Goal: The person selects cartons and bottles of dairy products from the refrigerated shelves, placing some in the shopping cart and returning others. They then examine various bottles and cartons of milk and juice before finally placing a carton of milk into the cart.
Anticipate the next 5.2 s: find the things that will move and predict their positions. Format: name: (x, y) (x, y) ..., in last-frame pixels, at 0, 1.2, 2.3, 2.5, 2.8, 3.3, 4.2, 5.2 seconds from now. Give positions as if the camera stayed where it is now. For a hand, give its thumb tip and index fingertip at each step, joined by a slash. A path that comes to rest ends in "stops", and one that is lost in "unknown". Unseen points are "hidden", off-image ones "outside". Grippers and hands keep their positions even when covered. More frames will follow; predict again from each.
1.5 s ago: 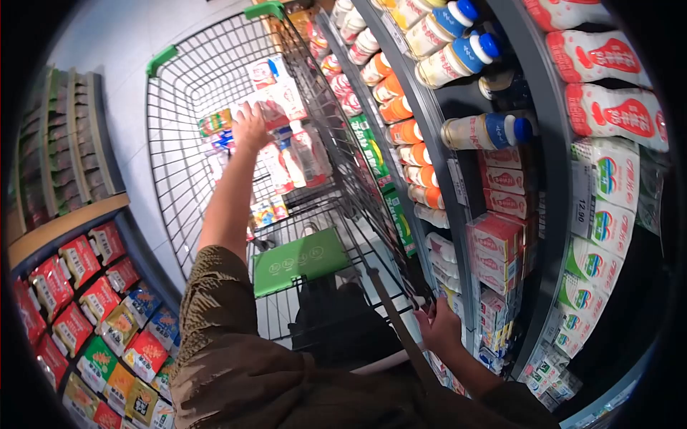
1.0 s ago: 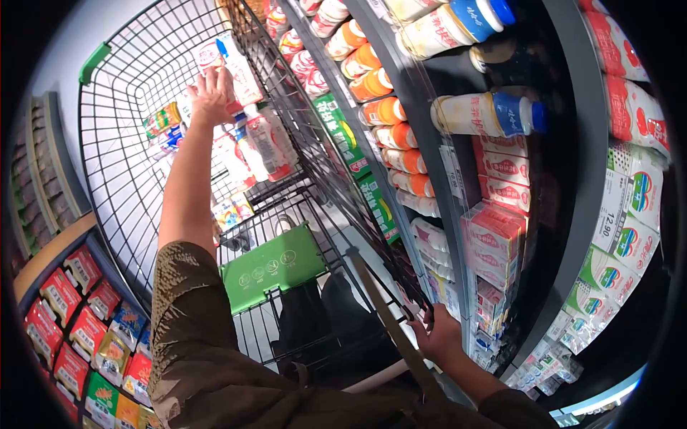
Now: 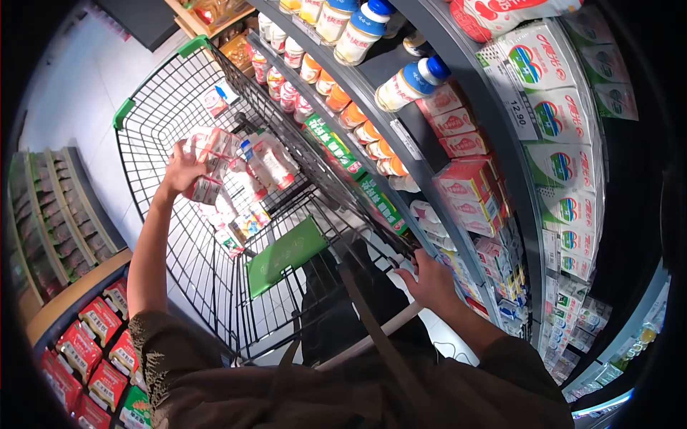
red and white milk carton multipack: (209, 163) (412, 263) (423, 236) (427, 228) (432, 217) (448, 164) (456, 141) (449, 135)
left hand: (204, 168)/(189, 139) (384, 297)/(289, 205) (412, 239)/(388, 196) (421, 236)/(395, 190) (420, 218)/(394, 181) (440, 167)/(417, 126) (460, 140)/(448, 94) (438, 133)/(424, 93)
right hand: (397, 272)/(415, 261) (487, 240)/(421, 215) (466, 273)/(447, 226) (465, 265)/(462, 216) (460, 256)/(467, 219) (459, 199)/(478, 171) (466, 173)/(477, 149) (449, 166)/(473, 144)

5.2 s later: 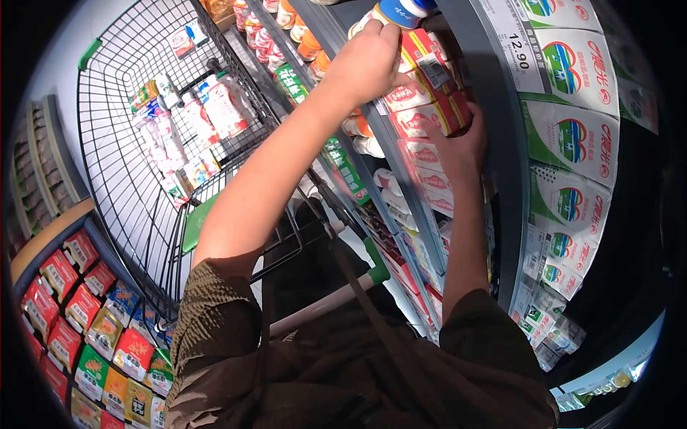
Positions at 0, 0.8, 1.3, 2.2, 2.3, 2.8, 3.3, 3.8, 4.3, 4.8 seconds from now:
wire shopping cart with green trim: (193, 145) (193, 145) (193, 145) (193, 145) (193, 145) (196, 149) (188, 143) (192, 141) (191, 133) (183, 122)
red and white milk carton multipack: (424, 86) (422, 86) (426, 89) (418, 75) (407, 75) stops
left hand: (410, 81)/(398, 32) (427, 84)/(394, 38) (425, 82)/(395, 32) (405, 110)/(370, 49) (368, 132)/(332, 70) (146, 297)/(120, 292) (163, 307)/(152, 308) (165, 308)/(156, 309) (158, 298)/(151, 300) (147, 280)/(140, 284)
right hand: (418, 121)/(453, 105) (450, 49)/(464, 60) (461, 63)/(459, 67) (462, 74)/(466, 68) (460, 76)/(465, 71) (370, 158)/(404, 120) (323, 221)/(341, 185) (338, 239)/(367, 213) (334, 226)/(365, 193) (321, 195)/(352, 163)

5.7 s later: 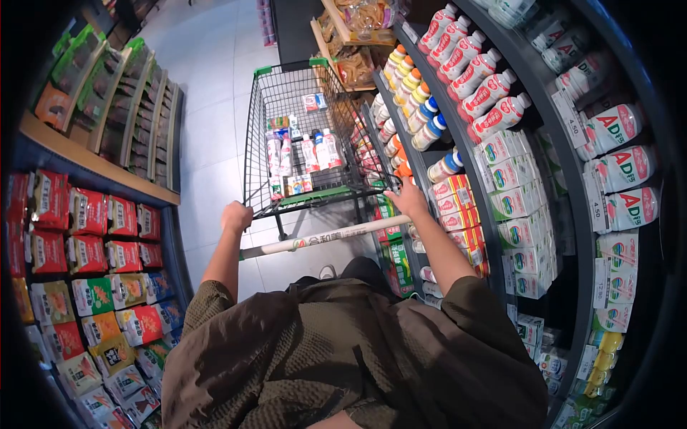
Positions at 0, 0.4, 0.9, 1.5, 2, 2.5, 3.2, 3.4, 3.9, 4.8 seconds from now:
wire shopping cart with green trim: (306, 156) (302, 141) (295, 113) (291, 84) (288, 72) (288, 64) (293, 64) (295, 64) (294, 62) (293, 58)
left hand: (247, 210)/(241, 214) (241, 194)/(236, 197) (235, 162)/(231, 167) (233, 127)/(228, 132) (232, 111)/(228, 116) (234, 97)/(229, 104) (240, 98)/(232, 104) (242, 98)/(234, 105) (241, 94)/(233, 101) (248, 88)/(244, 82)
right hand: (387, 192)/(403, 181) (380, 178)/(395, 166) (367, 146)/(384, 140) (355, 111)/(371, 110) (348, 97)/(363, 97) (345, 87)/(361, 87) stops

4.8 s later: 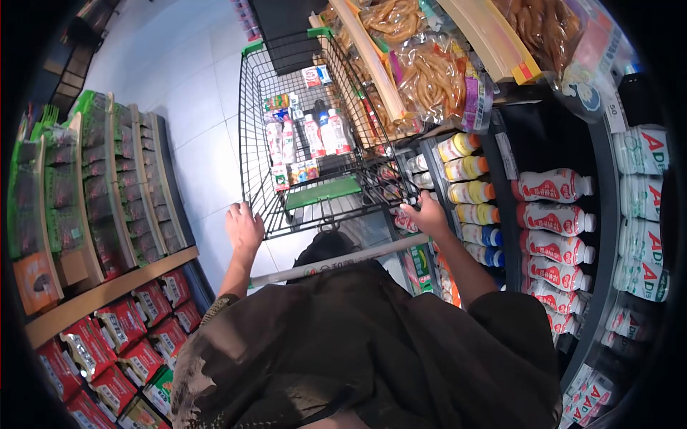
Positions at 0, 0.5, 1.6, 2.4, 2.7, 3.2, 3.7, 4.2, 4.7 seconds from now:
wire shopping cart with green trim: (309, 145) (313, 137) (317, 142) (320, 145) (326, 151) (331, 150) (337, 145) (341, 147) (348, 146)
red and white peanut milk bottle: (313, 137) (313, 137) (315, 138) (338, 170) (374, 179) (478, 185) (533, 155) (541, 139) (542, 139)
left hand: (257, 215)/(248, 206) (315, 169)/(308, 175) (324, 142)/(320, 149) (333, 192)/(342, 176) (380, 194)/(382, 189) (491, 198)/(482, 182) (545, 172)/(531, 155) (559, 145)/(546, 128) (551, 148)/(545, 123)
right hand: (403, 207)/(420, 200) (403, 208)/(422, 191) (405, 212)/(424, 201) (407, 207)/(424, 200) (407, 204)/(422, 192) (417, 212)/(432, 196) stops

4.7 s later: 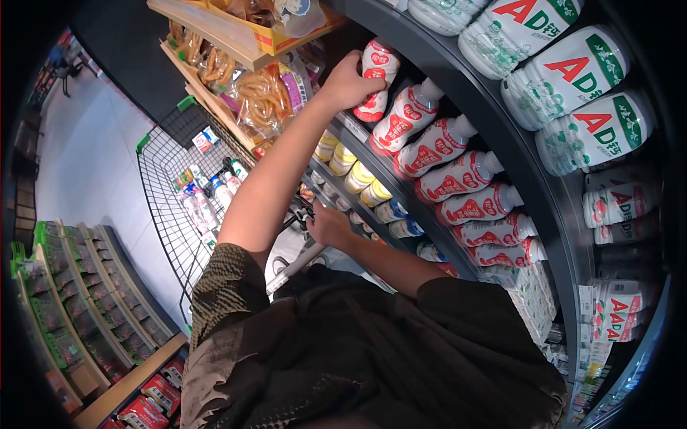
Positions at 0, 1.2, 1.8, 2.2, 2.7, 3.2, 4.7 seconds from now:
left hand: (385, 83)/(372, 64) (393, 81)/(385, 71) (387, 79)/(386, 73) (388, 79)/(378, 72) (407, 135)/(393, 115) (340, 186)/(332, 180) (254, 252)/(257, 254)
right hand: (310, 222)/(318, 207) (308, 222)/(316, 211) (310, 221)/(315, 202) (308, 219)/(317, 211) (305, 222)/(302, 204) (304, 222)/(306, 205) (311, 220)/(319, 211)

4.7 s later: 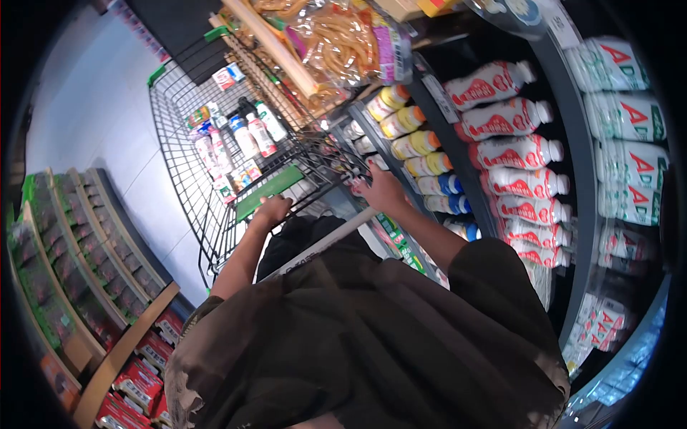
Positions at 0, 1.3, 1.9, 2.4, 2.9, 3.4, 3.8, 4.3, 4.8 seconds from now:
wire shopping cart with green trim: (245, 147) (236, 139) (242, 148) (249, 152) (247, 149) (255, 167) (274, 180) (297, 204) (309, 222)
cream bottle with blue cap: (244, 137) (244, 137) (242, 136) (244, 137) (247, 150) (241, 196) (254, 209) (272, 232) (285, 245)
left hand: (288, 207)/(288, 208) (275, 181)/(269, 186) (252, 148)/(243, 153) (261, 150)/(250, 153) (242, 152)/(250, 158) (241, 215)/(243, 217) (258, 230)/(257, 226) (280, 255)/(268, 256) (293, 267)/(277, 269)
right hand: (363, 182)/(371, 173) (367, 182)/(375, 179) (368, 176)/(372, 178) (370, 177)/(375, 180) (370, 175)/(375, 175) (364, 178)/(373, 175) (366, 193)/(376, 182) (380, 219)/(388, 212) (392, 232)/(399, 227)

